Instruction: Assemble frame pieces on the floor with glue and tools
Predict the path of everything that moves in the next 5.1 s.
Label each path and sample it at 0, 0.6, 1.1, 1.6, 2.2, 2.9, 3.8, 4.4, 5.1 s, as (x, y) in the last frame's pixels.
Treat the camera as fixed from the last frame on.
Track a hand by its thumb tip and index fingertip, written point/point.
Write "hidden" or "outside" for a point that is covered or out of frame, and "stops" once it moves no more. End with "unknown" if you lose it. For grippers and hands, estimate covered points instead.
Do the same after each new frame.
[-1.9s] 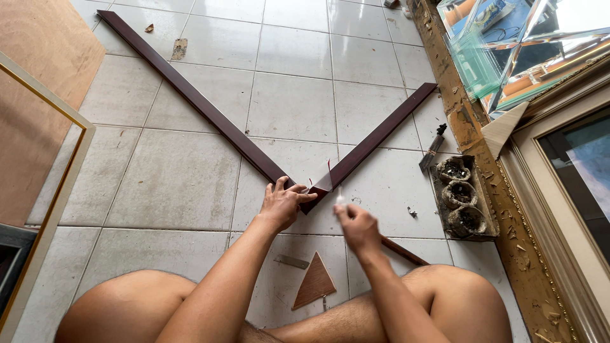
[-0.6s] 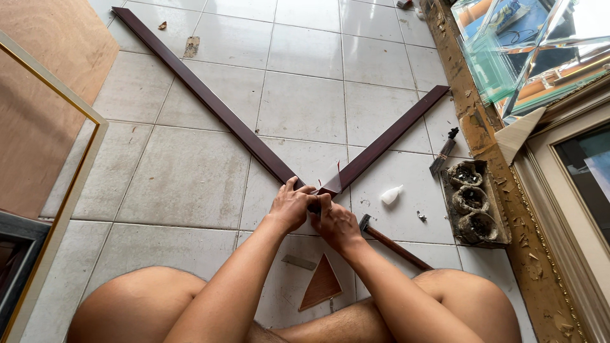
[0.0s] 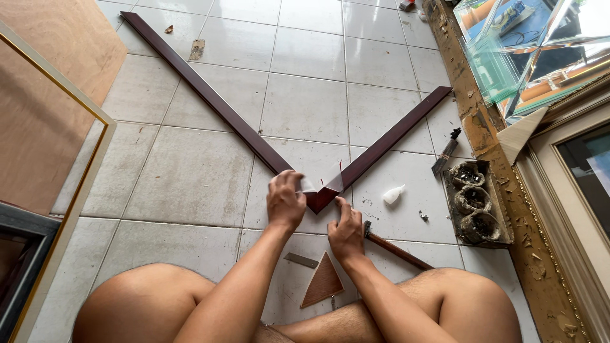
long dark maroon frame piece: (217, 104) (219, 105) (219, 105) (218, 106) (217, 104) (216, 105) (219, 102) (219, 100) (235, 92)
short dark maroon frame piece: (388, 142) (388, 142) (388, 143) (388, 143) (388, 141) (382, 134) (380, 133) (387, 141) (387, 141)
left hand: (297, 194)/(302, 178) (286, 213)/(282, 178) (289, 218)/(286, 181) (294, 216)/(285, 183) (296, 216)/(287, 185) (302, 222)/(291, 185) (310, 213)/(291, 181) (311, 215)/(291, 181) (308, 206)/(295, 171)
right hand: (337, 225)/(337, 202) (333, 226)/(338, 194) (332, 227)/(337, 195) (337, 220)/(348, 188) (336, 223)/(347, 187) (331, 225)/(336, 183) (320, 188)/(316, 180) (324, 195)/(319, 186) (323, 193)/(320, 183)

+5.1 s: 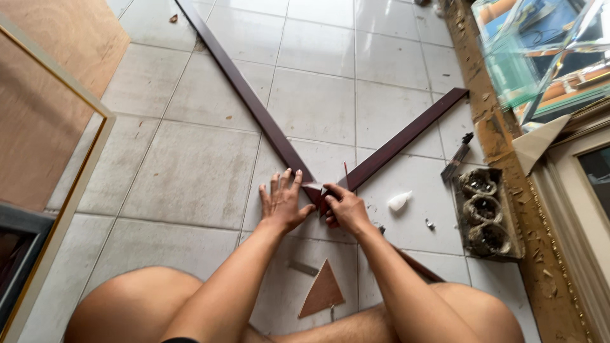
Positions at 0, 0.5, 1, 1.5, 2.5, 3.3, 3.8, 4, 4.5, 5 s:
long dark maroon frame piece: (240, 88) (235, 90) (208, 97) stops
short dark maroon frame piece: (397, 145) (396, 136) (392, 129) (383, 123) stops
left hand: (312, 209)/(299, 172) (309, 201)/(312, 171) (313, 201)/(308, 174) (314, 201)/(308, 173) (311, 192)/(318, 177) (310, 199)/(317, 177) (311, 200)/(317, 179) (312, 198)/(317, 178) (310, 198)/(319, 179) (310, 199)/(321, 197)
right hand: (328, 197)/(326, 186) (325, 185)/(324, 176) (325, 183)/(323, 174) (323, 181)/(322, 172) (324, 183)/(321, 172) (329, 181)/(324, 168) (327, 182)/(325, 168) (326, 179)/(324, 165) (328, 186)/(333, 165) (331, 198)/(340, 185)

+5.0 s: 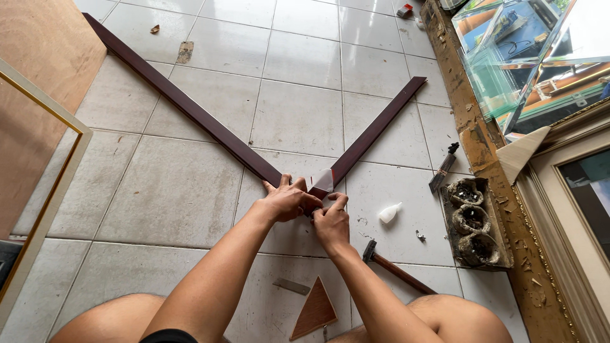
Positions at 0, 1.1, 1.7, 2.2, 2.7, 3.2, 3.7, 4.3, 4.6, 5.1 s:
small white glue bottle: (389, 212) (327, 222) (324, 227) stops
right hand: (321, 212)/(330, 199) (323, 225)/(331, 220) (320, 234)/(326, 228) (318, 231)/(325, 226) stops

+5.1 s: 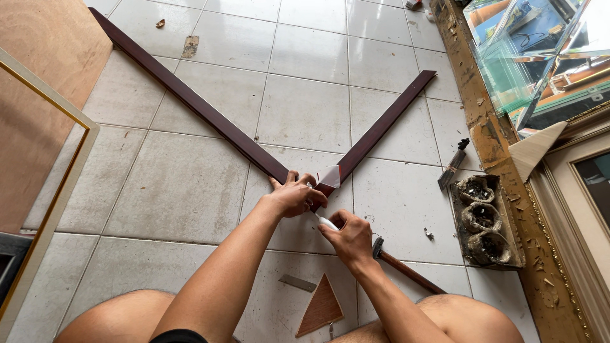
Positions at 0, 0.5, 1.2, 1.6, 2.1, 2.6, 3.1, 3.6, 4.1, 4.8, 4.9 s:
small white glue bottle: (328, 225) (328, 225) (376, 203) (383, 206) (352, 217) (338, 220) (353, 215) (389, 206) (404, 201) stops
left hand: (306, 209)/(322, 205) (306, 209)/(322, 205) (306, 209)/(322, 207) (306, 209)/(322, 207) (306, 209)/(322, 207) (306, 209)/(321, 206) (306, 209)/(322, 207) (306, 209)/(322, 208) (309, 215)/(324, 202) (316, 214)/(289, 173) (315, 215)/(289, 173)
right hand: (320, 227)/(328, 226) (320, 227)/(327, 225) (368, 208)/(380, 194) (373, 208)/(385, 198) (338, 219)/(345, 214) (312, 230)/(315, 226) (344, 210)/(356, 214) (382, 211)/(396, 204) (331, 214)/(333, 194) (324, 208)/(318, 181) (323, 208)/(317, 181)

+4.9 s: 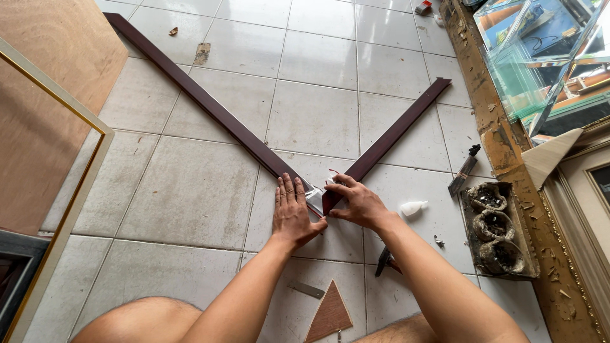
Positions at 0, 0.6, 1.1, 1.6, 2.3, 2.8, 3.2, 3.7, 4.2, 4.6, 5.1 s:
long dark maroon frame piece: (210, 107) (227, 98) (228, 98) (229, 98) (227, 96) (228, 96) (228, 97) (227, 97) (225, 96) (223, 97) (205, 107)
left hand: (323, 221)/(297, 179) (322, 214)/(299, 171) (308, 199)/(305, 190) (284, 180)/(280, 184) (301, 183)/(285, 180) (298, 185)/(287, 180) (295, 188)/(293, 178) (297, 200)/(298, 173) (309, 209)/(304, 175) (315, 217)/(306, 177) (315, 218)/(306, 178)
right hand: (331, 215)/(325, 187) (327, 212)/(325, 182) (328, 211)/(336, 180) (335, 209)/(339, 182) (339, 205)/(340, 198) (354, 198)/(372, 179) (350, 199)/(357, 188) (354, 201)/(355, 181) (352, 200)/(356, 182) (353, 200)/(356, 180) (348, 200)/(350, 178)

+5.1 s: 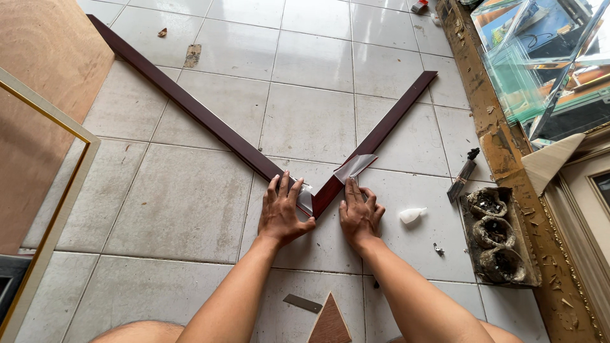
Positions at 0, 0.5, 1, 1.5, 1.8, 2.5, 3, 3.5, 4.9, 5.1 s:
long dark maroon frame piece: (195, 110) (195, 108) (216, 98) (219, 99) (214, 95) (204, 116) (206, 118) (206, 119) (169, 153) (169, 153)
short dark maroon frame piece: (378, 135) (379, 136) (385, 140) (383, 139) (386, 138) (388, 141) (384, 143) (383, 141) (243, 177) (243, 177)
left hand: (311, 222)/(301, 181) (287, 206)/(272, 176) (293, 203)/(281, 169) (309, 213)/(297, 176) (310, 201)/(295, 164) (308, 223)/(291, 185) (312, 226)/(293, 186) (310, 226)/(294, 186) (279, 267)/(288, 252) (273, 271)/(287, 241)
right hand: (344, 203)/(346, 180) (344, 202)/(347, 180) (344, 201)/(351, 181) (324, 208)/(339, 181) (322, 208)/(343, 174) (324, 222)/(325, 190) (322, 224)/(321, 193) (322, 226)/(321, 195) (294, 287)/(297, 269) (301, 289)/(299, 275)

